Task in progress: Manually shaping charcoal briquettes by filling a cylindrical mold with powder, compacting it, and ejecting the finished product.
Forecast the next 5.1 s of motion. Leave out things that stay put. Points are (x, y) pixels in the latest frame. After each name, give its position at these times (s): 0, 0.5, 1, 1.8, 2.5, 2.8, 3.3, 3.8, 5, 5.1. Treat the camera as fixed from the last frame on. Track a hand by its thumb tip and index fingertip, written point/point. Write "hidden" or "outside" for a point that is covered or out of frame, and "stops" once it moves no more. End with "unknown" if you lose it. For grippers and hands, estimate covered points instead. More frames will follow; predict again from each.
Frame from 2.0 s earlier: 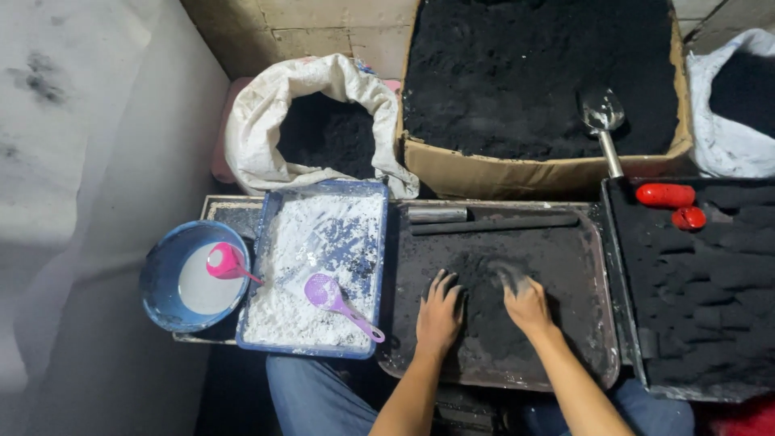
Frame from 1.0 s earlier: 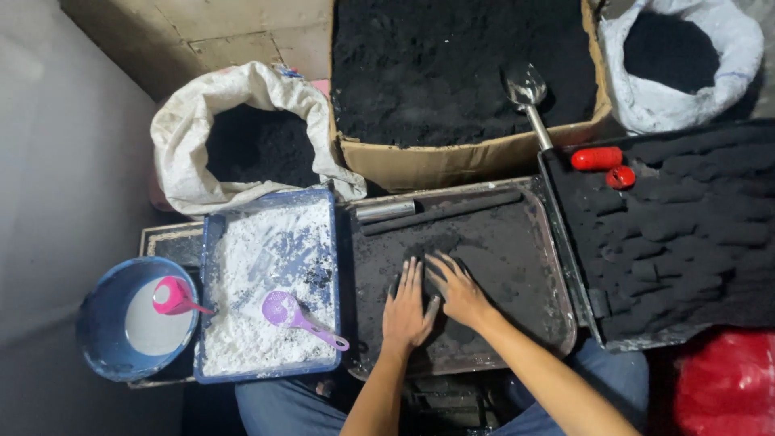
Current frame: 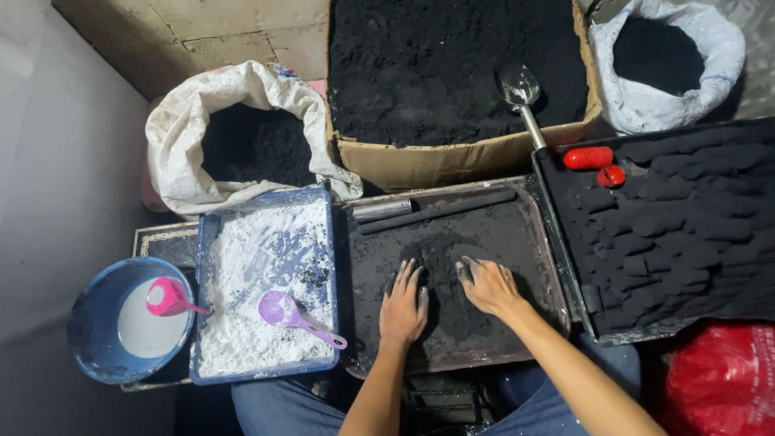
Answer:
right hand: (462, 271)/(463, 260) (458, 297)/(466, 269) (451, 286)/(445, 270) (455, 279)/(455, 266) (434, 270)/(434, 258) (451, 269)/(458, 270) (433, 311)/(435, 252) (449, 284)/(454, 264) (452, 334)/(463, 275) (448, 321)/(456, 277)

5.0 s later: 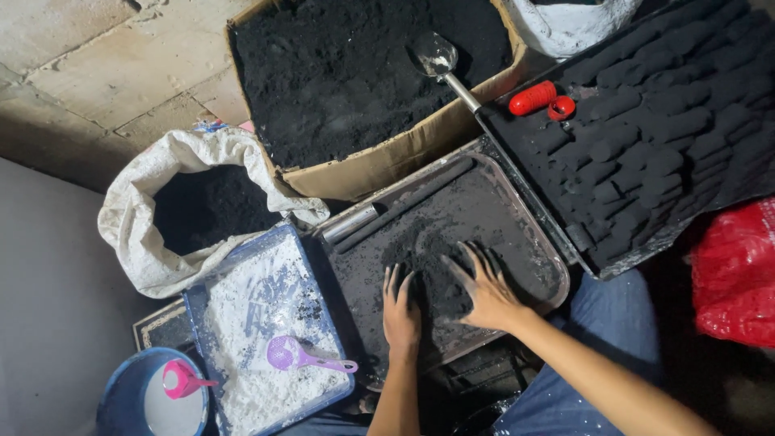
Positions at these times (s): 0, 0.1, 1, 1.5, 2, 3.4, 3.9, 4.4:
right hand: (451, 322)/(443, 262) (445, 311)/(438, 266) (432, 290)/(412, 274) (450, 268)/(442, 240) (454, 264)/(444, 237) (433, 273)/(438, 256) (449, 256)/(455, 247) (450, 267)/(461, 224)

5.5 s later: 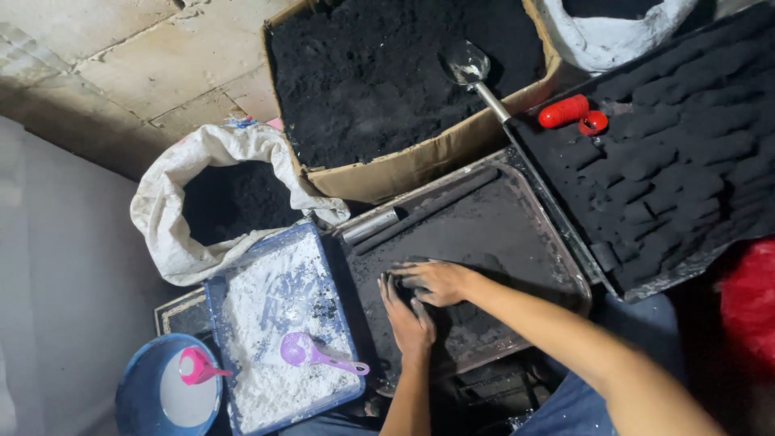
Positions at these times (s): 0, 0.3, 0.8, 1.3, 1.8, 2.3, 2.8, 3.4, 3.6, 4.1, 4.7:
left hand: (411, 300)/(389, 277) (418, 296)/(398, 273) (430, 290)/(408, 266) (453, 276)/(440, 253) (449, 260)/(451, 241) (467, 237)/(474, 235) (422, 260)/(431, 244) (431, 315)/(401, 297) (462, 289)/(420, 275) (434, 305)/(392, 291) (488, 307)/(459, 281)
right hand: (414, 297)/(397, 285) (467, 317)/(467, 268) (466, 345)/(482, 265) (444, 319)/(445, 261) (465, 292)/(456, 265) (480, 270)/(473, 244) (477, 305)/(475, 254) (475, 262)/(470, 231) (468, 257)/(466, 242) (486, 269)/(474, 246) (486, 270)/(480, 247)

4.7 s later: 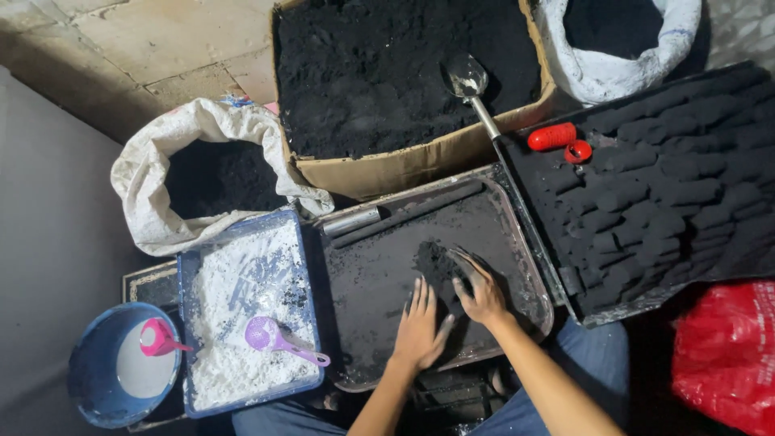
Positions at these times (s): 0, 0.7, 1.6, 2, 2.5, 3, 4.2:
left hand: (452, 314)/(429, 286) (426, 311)/(411, 286) (378, 274)/(348, 254) (435, 272)/(428, 247) (445, 254)/(450, 235) (387, 317)/(363, 305) (385, 313)/(369, 297)
right hand: (456, 278)/(453, 255) (456, 278)/(452, 255) (455, 275)/(449, 254) (455, 275)/(452, 252) (469, 263)/(464, 246) (395, 287)/(400, 247) (468, 265)/(470, 243)

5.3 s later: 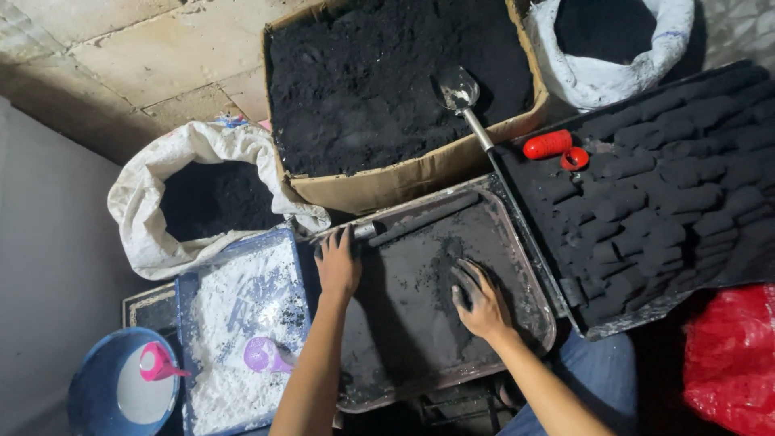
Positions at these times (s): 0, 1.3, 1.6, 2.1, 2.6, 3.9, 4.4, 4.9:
metal cylindrical mold tube: (354, 234) (389, 309) (378, 319) (379, 327) (384, 323) stops
left hand: (357, 255)/(349, 226) (399, 319)/(377, 300) (382, 336)/(366, 312) (398, 309)/(391, 318) (399, 308)/(393, 321) (398, 303)/(390, 315) (401, 307)/(390, 315) (408, 307)/(393, 308)
right hand: (454, 287)/(452, 270) (450, 299)/(451, 270) (451, 297)/(453, 268) (452, 296)/(452, 269) (443, 294)/(447, 272) (449, 269)/(471, 268) (389, 306)/(394, 291) (364, 338)/(372, 305)

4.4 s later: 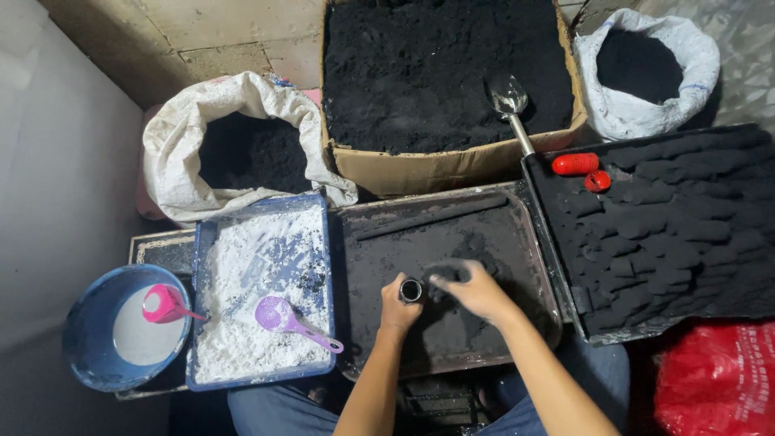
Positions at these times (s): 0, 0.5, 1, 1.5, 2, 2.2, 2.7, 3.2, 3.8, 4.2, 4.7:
right hand: (430, 278)/(432, 266) (408, 302)/(413, 274) (426, 303)/(421, 286) (431, 290)/(422, 270) (424, 291)/(409, 269) (426, 286)/(429, 255) (473, 285)/(481, 280) (419, 294)/(419, 278) (426, 303)/(421, 275) (438, 285)/(436, 272) (468, 290)/(468, 284)

